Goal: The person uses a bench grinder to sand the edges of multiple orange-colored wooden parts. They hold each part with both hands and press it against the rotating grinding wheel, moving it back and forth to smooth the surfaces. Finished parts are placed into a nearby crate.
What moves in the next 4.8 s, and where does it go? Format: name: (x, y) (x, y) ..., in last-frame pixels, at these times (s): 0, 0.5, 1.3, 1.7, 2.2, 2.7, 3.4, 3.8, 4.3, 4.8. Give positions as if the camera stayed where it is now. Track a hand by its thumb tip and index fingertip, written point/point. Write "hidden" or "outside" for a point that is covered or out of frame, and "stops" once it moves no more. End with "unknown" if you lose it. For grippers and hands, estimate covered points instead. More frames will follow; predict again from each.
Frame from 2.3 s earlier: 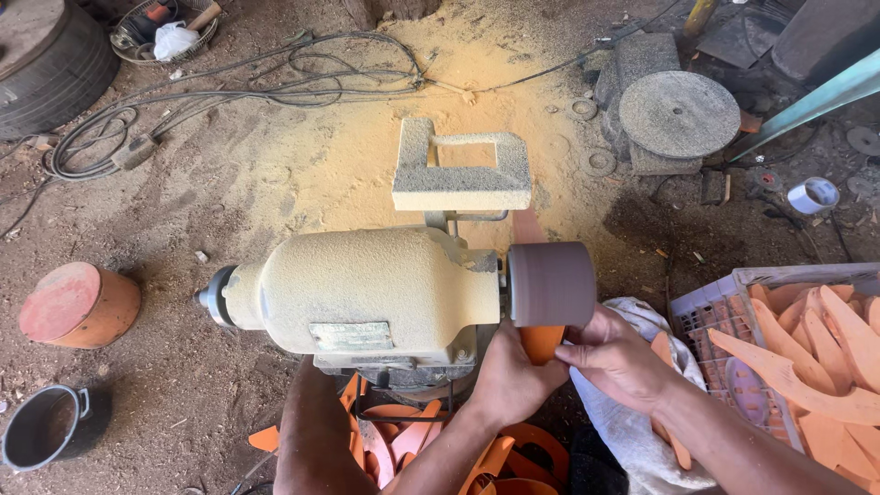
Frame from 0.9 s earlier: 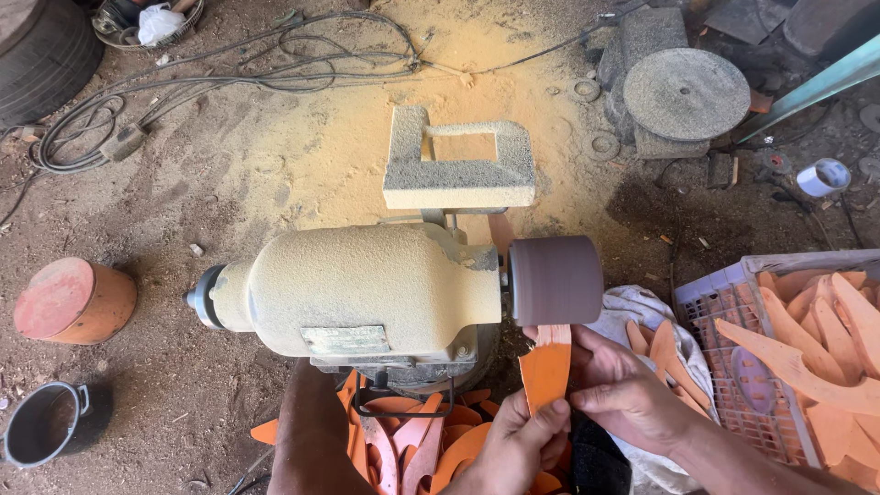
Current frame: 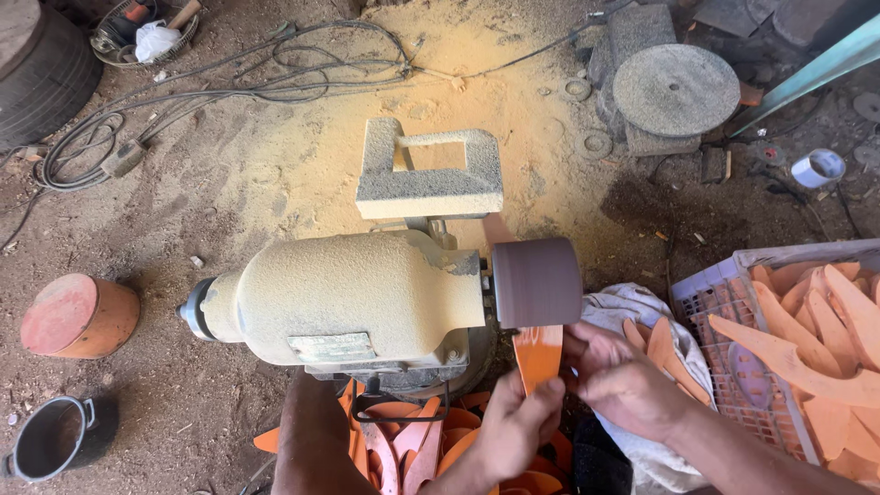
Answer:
curved orange wooden part: (539, 341) (550, 332) (593, 348) (580, 392) (572, 326) (567, 332) (556, 386) (556, 340) (543, 382) (547, 369)
left hand: (554, 385)/(551, 405) (558, 369)/(562, 387) (548, 433)/(549, 439) (554, 359)/(559, 360) (561, 386)/(568, 322) (559, 408)/(573, 334) (588, 435)/(602, 412) (571, 342)/(580, 332) (578, 425)/(589, 417) (574, 398)/(578, 384)
right hand: (586, 397)/(537, 325) (594, 379)/(553, 312) (639, 364)/(638, 285) (620, 431)/(621, 370) (564, 349)/(566, 310) (575, 377)/(566, 326) (600, 459)/(595, 397) (583, 388)/(577, 335) (588, 470)/(587, 414) (573, 434)/(579, 375)

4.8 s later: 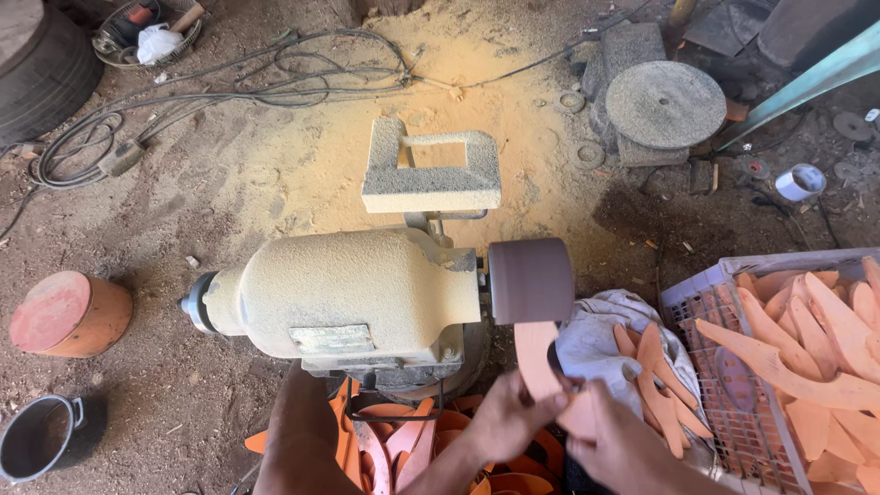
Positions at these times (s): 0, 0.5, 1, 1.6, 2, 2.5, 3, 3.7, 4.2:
curved orange wooden part: (539, 371) (540, 387) (523, 343) (531, 376) (532, 367) (533, 387) (528, 351) (521, 337) (521, 336)
left hand: (566, 398)/(569, 386) (545, 433)/(522, 382) (529, 375)/(509, 348) (519, 423)/(510, 389) (533, 406)/(517, 376) (525, 438)/(513, 398) (529, 394)/(513, 363) (535, 379)/(530, 349) (538, 366)/(535, 334)
right hand: (564, 435)/(570, 378) (540, 395)/(535, 381) (550, 347)/(538, 317) (543, 389)/(532, 360) (545, 371)/(537, 334) (537, 406)/(535, 360) (544, 357)/(535, 315) (572, 350)/(543, 305) (578, 339)/(548, 293)

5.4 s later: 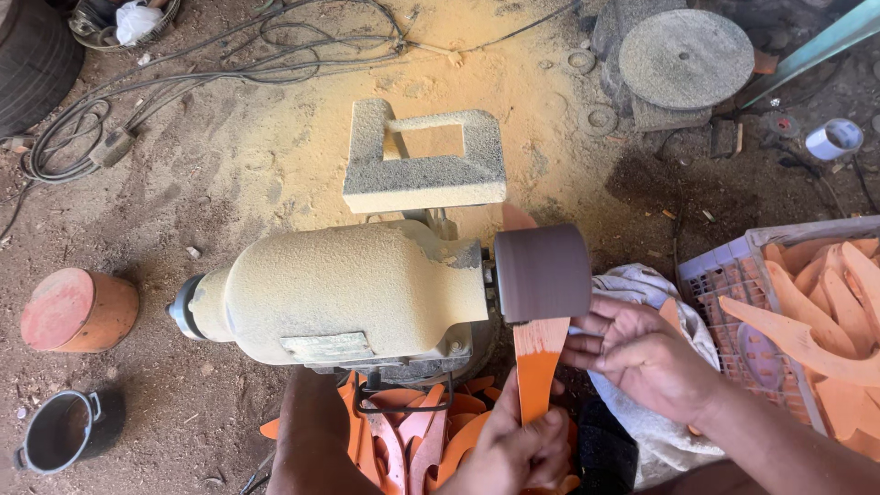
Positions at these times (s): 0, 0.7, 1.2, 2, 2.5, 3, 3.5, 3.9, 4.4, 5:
curved orange wooden part: (539, 341) (539, 336) (535, 333) (536, 343) (592, 392) (551, 332) (545, 341) (549, 370) (551, 337) (550, 335)
left hand: (561, 417)/(562, 387) (552, 408)/(554, 374) (551, 402)/(553, 368) (552, 422)/(551, 378) (535, 396)/(544, 397) (571, 332)/(580, 310) (571, 372)/(577, 344) (572, 421)/(580, 389) (568, 371)/(578, 345) (568, 368)/(581, 343)
right hand: (600, 363)/(558, 301) (596, 360)/(558, 300) (598, 349)/(558, 298) (587, 366)/(551, 319) (657, 399)/(634, 372) (557, 377)/(572, 365) (555, 405)/(576, 357) (550, 459)/(563, 453) (546, 400)/(561, 392) (541, 404)/(559, 402)

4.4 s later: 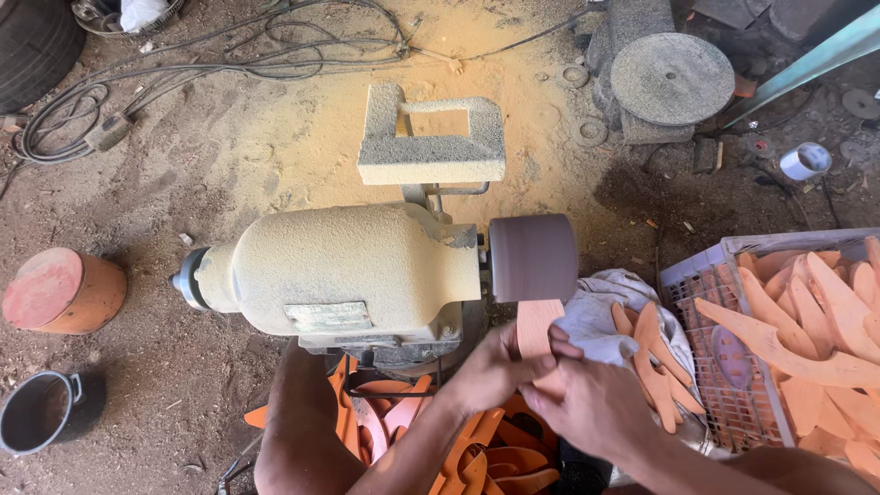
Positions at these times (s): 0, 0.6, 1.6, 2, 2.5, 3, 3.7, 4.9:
curved orange wooden part: (538, 327) (537, 324) (547, 394) (555, 365) (579, 370) (669, 344) (652, 342) (652, 342)
curved orange wooden part: hidden hidden hidden hidden hidden hidden (476, 466) (561, 378)
left hand: (552, 361)/(562, 338) (552, 359)/(565, 336) (548, 419)/(562, 401) (535, 393)/(541, 352) (536, 406)/(548, 358) (570, 445)/(568, 395) (488, 436)/(473, 428) (550, 413)/(557, 415)
right hand: (530, 391)/(545, 385) (525, 394)/(542, 394) (535, 466)/(557, 423) (589, 344)/(586, 321) (609, 333)/(585, 329) (638, 327)/(675, 301) (517, 412)/(510, 381) (556, 373)/(550, 367)

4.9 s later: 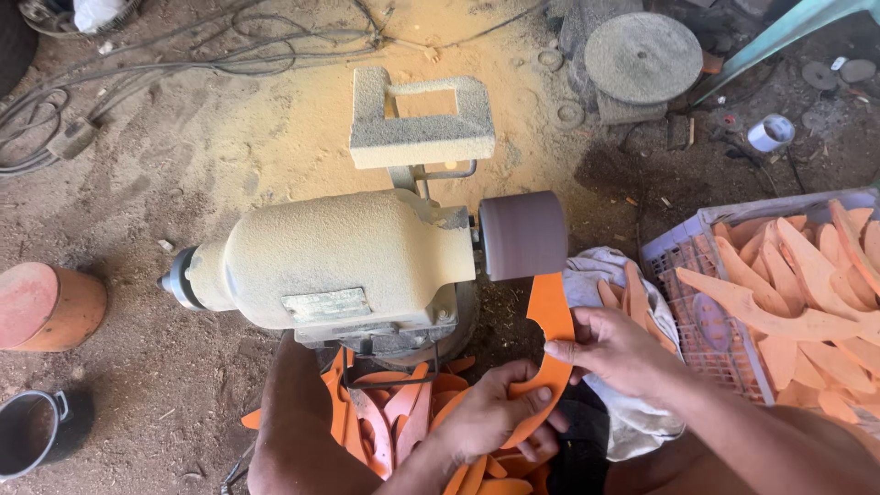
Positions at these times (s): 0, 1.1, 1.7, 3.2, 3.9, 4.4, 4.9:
curved orange wooden part: (555, 355) (534, 367) (526, 302) (531, 335) (526, 327) (518, 292) (526, 324)
left hand: (548, 388)/(554, 391) (544, 414)/(527, 387) (534, 335)/(518, 301) (544, 367)/(537, 356) (539, 372)/(543, 342) (538, 309)/(539, 299) (543, 366)/(540, 332)
right hand: (551, 350)/(544, 345) (537, 395)/(532, 347) (541, 317)/(522, 270) (544, 349)/(532, 305) (555, 359)/(528, 289) (553, 314)/(521, 266) (555, 363)/(529, 298)

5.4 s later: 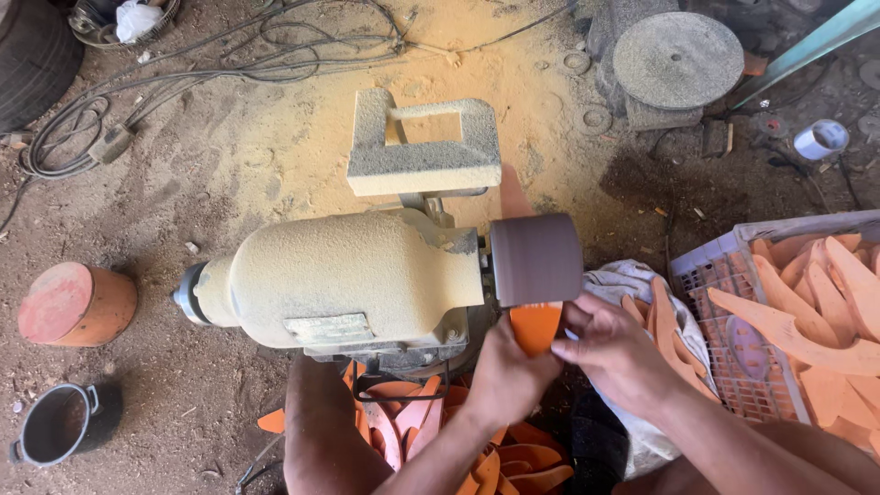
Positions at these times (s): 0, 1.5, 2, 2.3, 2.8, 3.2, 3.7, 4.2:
curved orange wooden part: (536, 319) (539, 316) (541, 336) (541, 332) (589, 407) (579, 356) (560, 317) (552, 356)
left hand: (554, 357)/(557, 324) (567, 355)/(575, 328) (565, 382)/(558, 338) (560, 380)/(558, 342) (528, 467)/(537, 436) (552, 359)/(560, 353) (567, 316)/(570, 306) (571, 379)/(575, 365)
right hand: (558, 350)/(543, 288) (583, 373)/(544, 291) (579, 390)/(540, 317) (555, 360)/(545, 320) (641, 376)/(603, 305) (608, 394)/(623, 362) (577, 353)/(588, 338) (575, 408)/(588, 380)

